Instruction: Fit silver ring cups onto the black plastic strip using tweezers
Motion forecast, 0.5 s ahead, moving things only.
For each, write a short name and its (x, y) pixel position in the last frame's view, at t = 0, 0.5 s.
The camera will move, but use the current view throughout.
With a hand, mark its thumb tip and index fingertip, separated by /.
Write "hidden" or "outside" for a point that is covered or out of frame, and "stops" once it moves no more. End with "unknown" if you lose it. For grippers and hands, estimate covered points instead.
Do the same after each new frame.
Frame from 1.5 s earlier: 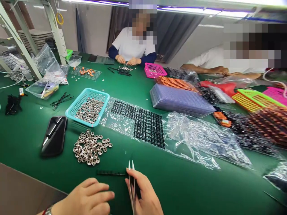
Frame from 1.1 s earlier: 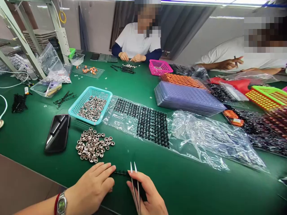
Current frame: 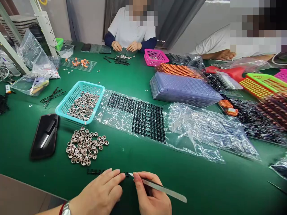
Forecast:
left hand: (113, 193)/(124, 192) (113, 193)/(121, 196)

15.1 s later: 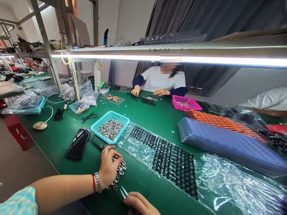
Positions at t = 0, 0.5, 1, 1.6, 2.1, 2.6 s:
metal tweezers: hidden (135, 206) (136, 210) outside outside outside
black plastic strip: hidden hidden (122, 202) (139, 209) (138, 207) (138, 207)
left hand: (120, 158)/(121, 158) (117, 189)/(113, 188) (126, 187)/(122, 186) outside outside outside

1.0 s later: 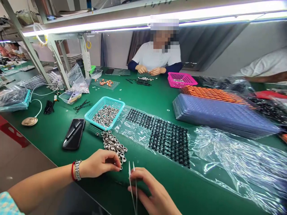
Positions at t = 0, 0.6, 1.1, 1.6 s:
metal tweezers: (134, 188) (177, 206) (169, 206) (163, 205)
black plastic strip: (120, 183) (137, 186) stops
left hand: (123, 170)/(119, 170) (128, 199)/(128, 208) (127, 196)/(126, 201) (126, 194)/(128, 203)
right hand: (133, 184)/(130, 180) (152, 186)/(153, 189) (145, 184)/(146, 192) (142, 185)/(142, 189)

